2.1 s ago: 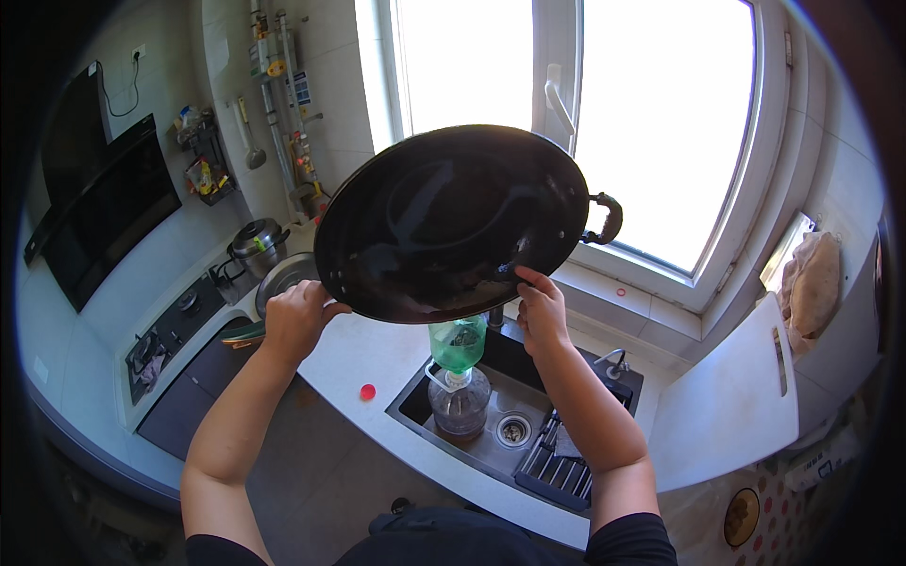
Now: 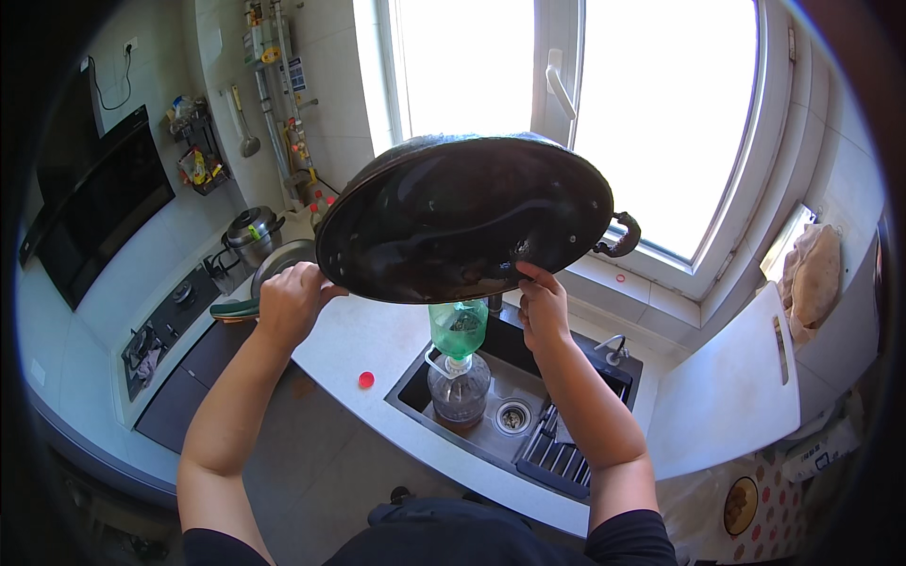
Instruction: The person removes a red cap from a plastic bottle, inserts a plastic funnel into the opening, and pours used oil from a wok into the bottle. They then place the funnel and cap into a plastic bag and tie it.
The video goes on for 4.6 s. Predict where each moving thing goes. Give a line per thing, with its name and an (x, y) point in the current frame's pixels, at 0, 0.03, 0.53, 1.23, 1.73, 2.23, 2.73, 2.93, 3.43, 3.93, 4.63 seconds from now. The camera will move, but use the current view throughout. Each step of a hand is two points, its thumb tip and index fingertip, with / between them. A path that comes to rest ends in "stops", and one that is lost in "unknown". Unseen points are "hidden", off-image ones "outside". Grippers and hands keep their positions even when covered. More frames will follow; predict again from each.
black wok: (463, 219) (463, 220) (456, 216) (447, 209) (415, 193) (403, 201) (403, 204) (402, 205) (389, 208) (358, 220) (334, 261)
left hand: (341, 289)/(322, 269) (342, 289)/(323, 268) (338, 291)/(320, 268) (332, 290)/(311, 270) (332, 287)/(302, 276) (330, 291)/(298, 281) (330, 293)/(299, 283) (328, 295)/(300, 283) (314, 298)/(287, 286) (287, 312)/(267, 298) (290, 338)/(268, 346)
right hand: (522, 282)/(518, 266) (521, 282)/(518, 266) (519, 280)/(516, 264) (511, 277)/(509, 262) (507, 247)/(502, 231) (494, 242)/(488, 228) (491, 250)/(484, 237) (490, 252)/(484, 239) (473, 253)/(468, 242) (444, 255)/(439, 244) (416, 233)/(411, 224)

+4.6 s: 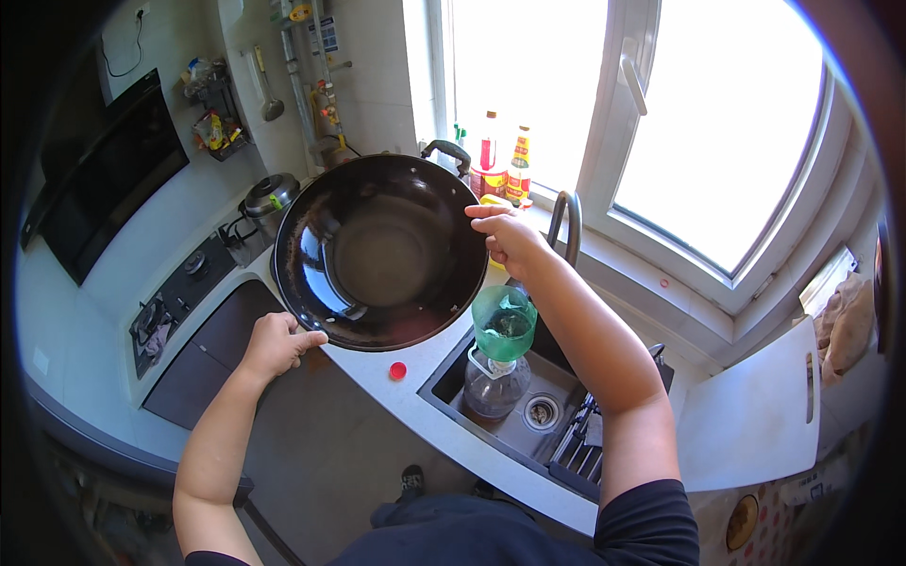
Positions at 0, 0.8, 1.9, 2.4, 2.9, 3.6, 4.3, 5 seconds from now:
black wok: (379, 252) (394, 231) (402, 214) (388, 218) (378, 223) (396, 214) (360, 232) (357, 295)
left hand: (325, 337)/(298, 346) (335, 315)/(302, 314) (344, 305)/(307, 301) (330, 312)/(295, 306) (325, 317)/(288, 313) (337, 308)/(302, 301) (306, 326)/(275, 325) (313, 353)/(293, 357)
right hand: (476, 225)/(469, 213) (485, 223)/(482, 213) (500, 216)/(496, 207) (482, 219)/(478, 210) (474, 216)/(471, 208) (494, 220)/(489, 211) (447, 222)/(445, 215) (412, 260)/(415, 260)

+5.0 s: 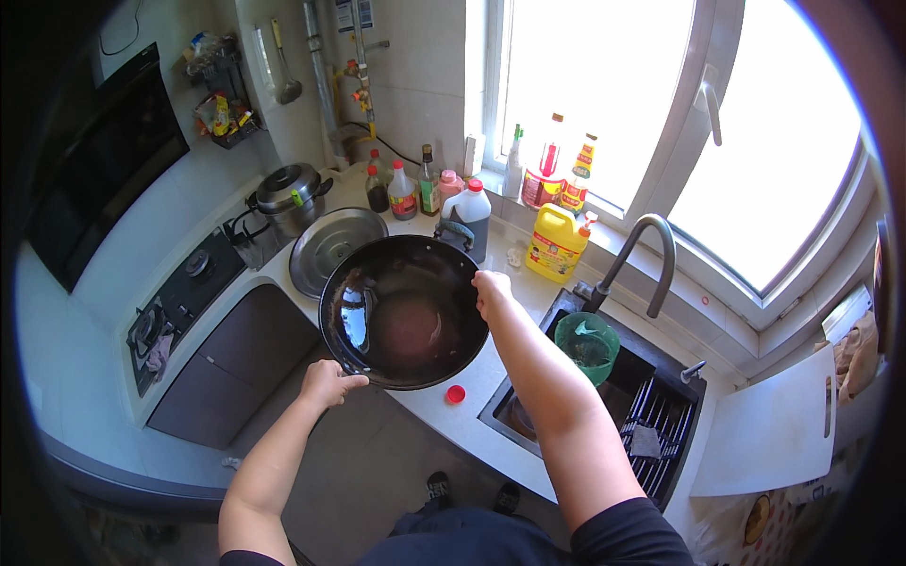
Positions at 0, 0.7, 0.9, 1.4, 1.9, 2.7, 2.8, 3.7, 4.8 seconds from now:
green cut-bottle funnel: (586, 347) (586, 347) (586, 347) (586, 347) (586, 347) (592, 357) (592, 360) (623, 370) (665, 406)
left hand: (362, 384)/(338, 390) (368, 382)/(348, 385) (367, 383)/(348, 386) (359, 374)/(339, 357) (566, 395)/(548, 332) (576, 397)/(556, 329) (579, 400)/(552, 329) (580, 413)/(563, 355) (625, 449)/(625, 389)
right hand: (472, 275)/(475, 276) (483, 304)/(486, 294) (480, 308)/(484, 299) (456, 364)/(459, 341) (610, 374)/(608, 362) (612, 389)/(611, 379) (611, 395)/(609, 387) (645, 403)/(647, 400) (677, 449)/(677, 447)

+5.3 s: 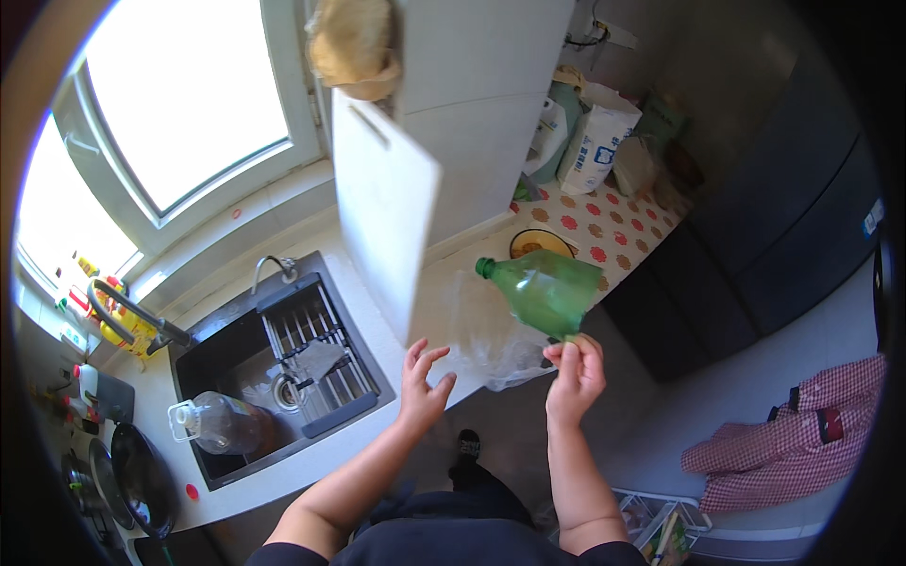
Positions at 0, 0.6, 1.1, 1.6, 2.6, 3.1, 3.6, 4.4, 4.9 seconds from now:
green cut-bottle funnel: (545, 290) (496, 308) (494, 305) (541, 282) (534, 288) (474, 346) (484, 321) (535, 325) (543, 326)
translucent plastic bag: (498, 340) (498, 340) (498, 340) (498, 340) (485, 367) (485, 362) (499, 361) (533, 375) (553, 323)
left hand: (450, 379)/(442, 351) (451, 345)/(439, 325) (452, 335)/(441, 322) (431, 337)/(437, 338) (452, 348)/(471, 342) (444, 347)/(465, 340) (459, 337)/(487, 333) (505, 309)/(493, 301) (476, 287)/(476, 284)
right hand: (568, 344)/(564, 339) (500, 287)/(498, 288) (511, 301)/(507, 300) (574, 297)/(573, 294) (567, 311)/(565, 310) (485, 386)/(481, 377) (551, 365)/(555, 365) (579, 348)/(579, 341) (646, 337)/(642, 340)

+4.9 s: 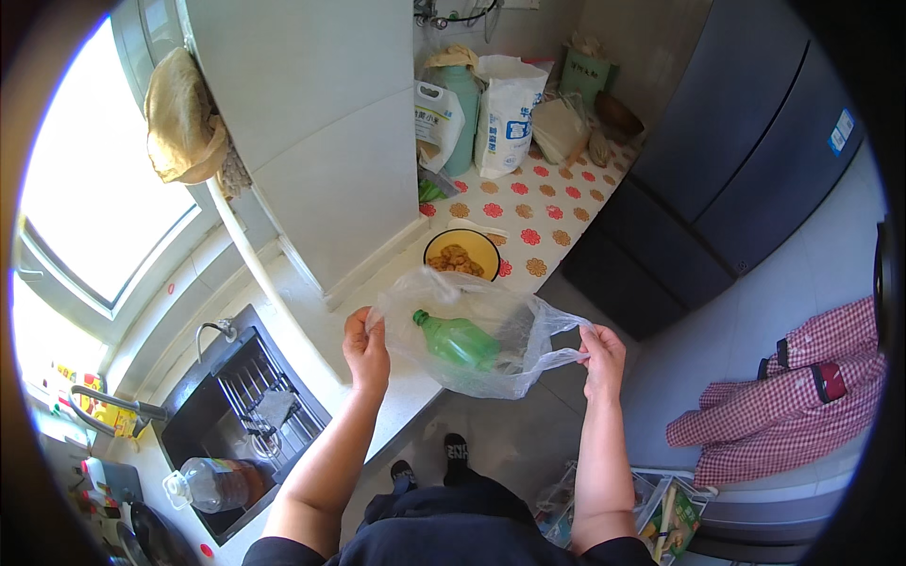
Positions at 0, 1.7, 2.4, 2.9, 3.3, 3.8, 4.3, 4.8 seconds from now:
green cut-bottle funnel: (459, 341) outside outside outside (558, 550) outside outside outside
translucent plastic bag: (467, 337) outside outside outside outside outside outside outside
left hand: (377, 318)/(377, 314) (539, 521)/(543, 511) (521, 536)/(531, 538) (493, 451)/(490, 471) (488, 446)/(487, 462) (538, 533)/(543, 519) (498, 514)/(499, 504) (512, 509)/(500, 507)
right hand: (582, 327)/(579, 330) (556, 523)/(554, 513) (540, 552)/(547, 551) (584, 546)/(581, 540) (596, 543)/(575, 535) (517, 513)/(521, 501) (532, 507)/(519, 502) (510, 520)/(523, 515)

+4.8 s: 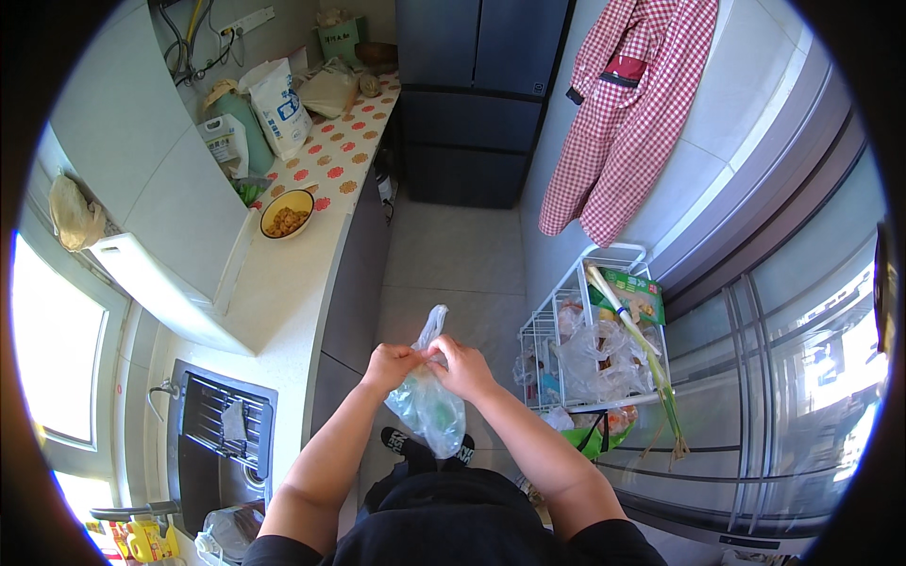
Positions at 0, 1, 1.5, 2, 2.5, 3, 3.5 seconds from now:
green cut-bottle funnel: (430, 405) (462, 347) (471, 345) (492, 336) (505, 326) (522, 338) (528, 339)
translucent plastic bag: (428, 400) (460, 359) (466, 360) (492, 343) (505, 336) (520, 348) (528, 346)
left hand: (427, 354)/(421, 363) (435, 356)/(431, 353) (434, 375)/(435, 372) (475, 385)/(482, 382) (482, 364)/(467, 360) (492, 365)/(485, 367) (484, 357)/(491, 362)
right hand: (432, 365)/(435, 351) (456, 363)/(450, 360) (474, 406)/(473, 396) (477, 392)/(485, 388) (505, 385)/(509, 378) (536, 381)/(536, 380) (531, 401)/(523, 404)

